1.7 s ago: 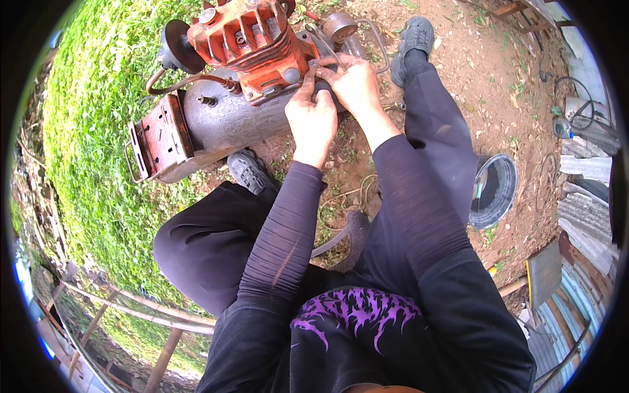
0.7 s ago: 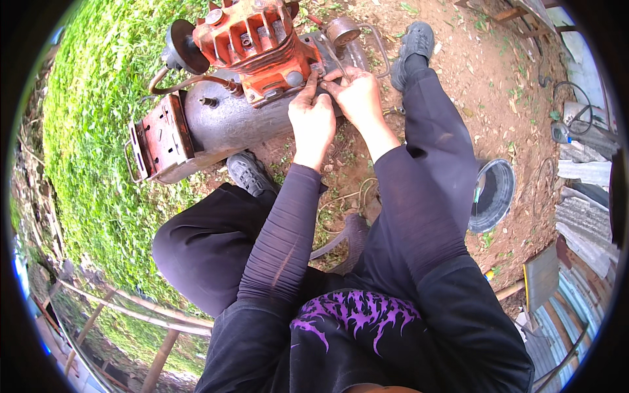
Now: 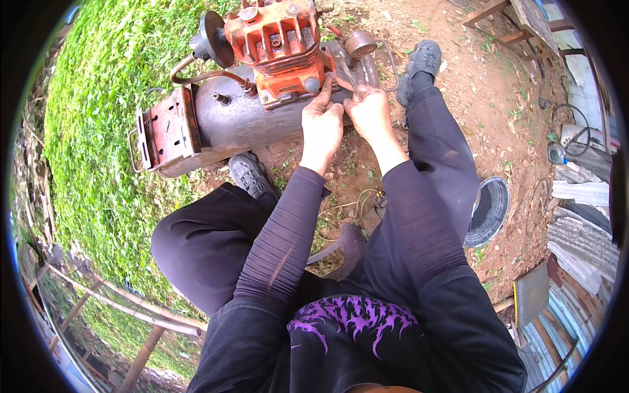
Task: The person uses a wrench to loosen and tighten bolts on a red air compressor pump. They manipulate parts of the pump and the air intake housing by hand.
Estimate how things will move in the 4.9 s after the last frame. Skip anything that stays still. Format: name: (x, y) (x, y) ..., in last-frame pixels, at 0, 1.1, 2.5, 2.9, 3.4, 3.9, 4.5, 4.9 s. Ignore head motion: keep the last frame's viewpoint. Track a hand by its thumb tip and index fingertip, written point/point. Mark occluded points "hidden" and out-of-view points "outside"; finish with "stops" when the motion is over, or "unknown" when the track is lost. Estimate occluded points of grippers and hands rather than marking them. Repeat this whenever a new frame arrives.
silver combination wrench: (348, 86) (363, 89) (364, 83) (366, 80) (316, 109) (370, 93) (369, 77) (368, 74)
left hand: (338, 112)/(332, 83) (168, 99)/(180, 84) (185, 52)/(195, 53) (186, 52)/(197, 53) (184, 50)/(197, 54) (186, 47)/(195, 42) (187, 49)/(199, 48) (188, 48)/(198, 48)
right hand: (350, 104)/(353, 103) (371, 96)/(369, 88) (370, 86)/(365, 81) (375, 81)/(367, 77) (315, 108)/(311, 107) (372, 96)/(364, 96) (377, 78)/(372, 77) (377, 71)/(365, 73)

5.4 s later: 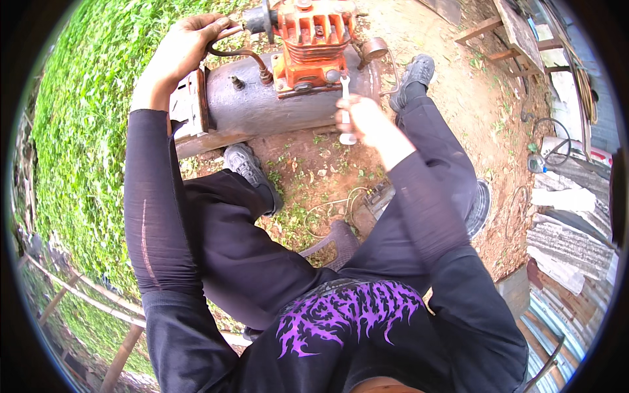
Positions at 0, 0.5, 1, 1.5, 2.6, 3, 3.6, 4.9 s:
silver combination wrench: (346, 108) (361, 105) (366, 81) (333, 107) (368, 85) (317, 102) (375, 88) (369, 88)
right hand: (339, 102)/(335, 103) (357, 111)/(353, 111) (366, 82)/(366, 80) (333, 98)/(332, 98) (372, 87)/(366, 88) (314, 99)/(308, 98) (382, 92)/(376, 89) (375, 91)/(370, 87)

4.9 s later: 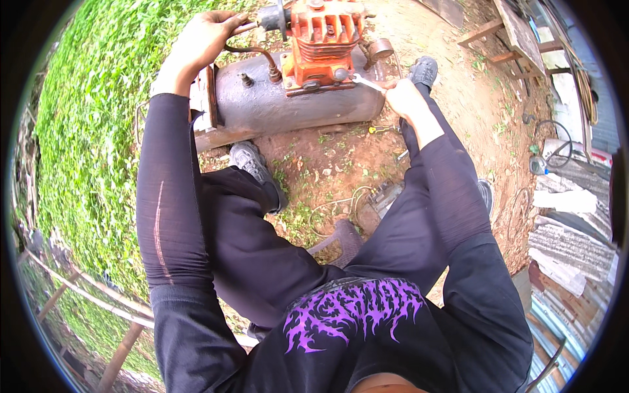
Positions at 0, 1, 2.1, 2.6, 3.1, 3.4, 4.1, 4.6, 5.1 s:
silver combination wrench: (377, 87) (344, 125) (329, 96) (380, 89) (374, 88) (329, 98) (378, 84) (332, 96) (384, 92)
right hand: (383, 90)/(378, 87) (343, 122)/(335, 116) (324, 91)/(318, 89) (385, 95)/(380, 90) (379, 93)/(373, 93) (326, 88)/(321, 91) (382, 86)/(378, 84) (330, 94)/(322, 98) (387, 97)/(383, 94)

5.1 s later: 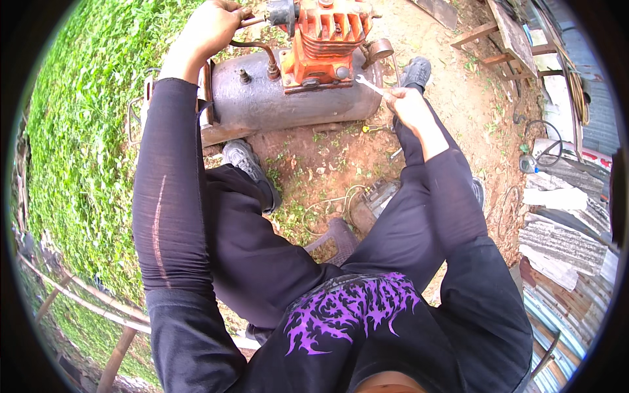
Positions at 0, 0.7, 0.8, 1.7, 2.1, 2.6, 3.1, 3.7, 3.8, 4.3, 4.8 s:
silver combination wrench: (380, 91) (337, 96) (325, 97) (373, 81) (375, 77) (346, 104) (361, 111) (368, 83) (369, 88) (351, 101) (334, 101)
right hand: (384, 96)/(379, 94) (332, 95)/(329, 101) (316, 89)/(312, 93) (378, 84)/(372, 80) (383, 78)/(377, 74) (341, 103)/(341, 106) (364, 115)/(362, 115) (375, 84)/(372, 89) (372, 86)/(371, 95) (352, 99)/(345, 105) (333, 97)/(330, 98)

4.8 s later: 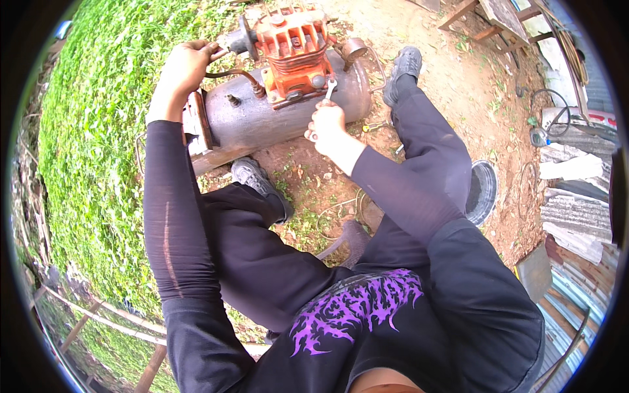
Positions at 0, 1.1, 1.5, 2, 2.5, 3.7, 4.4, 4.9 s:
silver combination wrench: (324, 108) (374, 74) (398, 25) (395, 18) stops
left hand: (215, 44)/(213, 48) (245, 75)/(242, 76) (257, 67)/(261, 65) (265, 71)/(269, 65) (265, 73)/(266, 70) (259, 85)/(258, 81) (267, 71)/(268, 67) (269, 73)/(270, 68)
right hand: (323, 105)/(320, 106) (375, 66)/(370, 65) (395, 22)/(388, 16) (392, 15)/(387, 13) (390, 13)/(386, 16) (389, 12)/(382, 16) (387, 12)/(382, 14) (387, 11)/(381, 11)

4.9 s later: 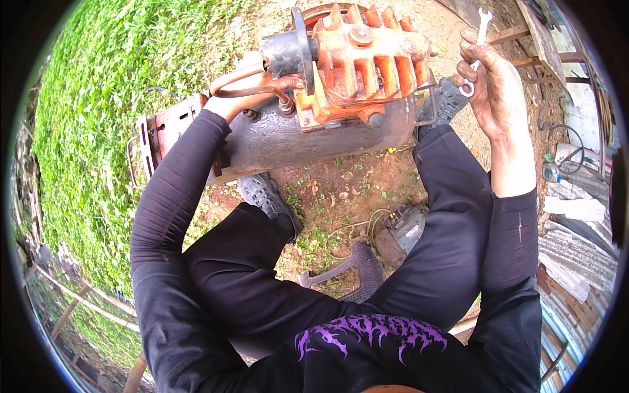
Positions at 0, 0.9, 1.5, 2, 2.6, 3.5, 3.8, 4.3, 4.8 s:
left hand: (301, 86)/(300, 77) (297, 80)/(296, 74) (299, 83)/(297, 77) (298, 83)/(296, 77) (293, 90)/(293, 85) (288, 84)/(283, 89) (292, 84)/(287, 88) (287, 88)/(276, 82) (290, 89)/(290, 75)

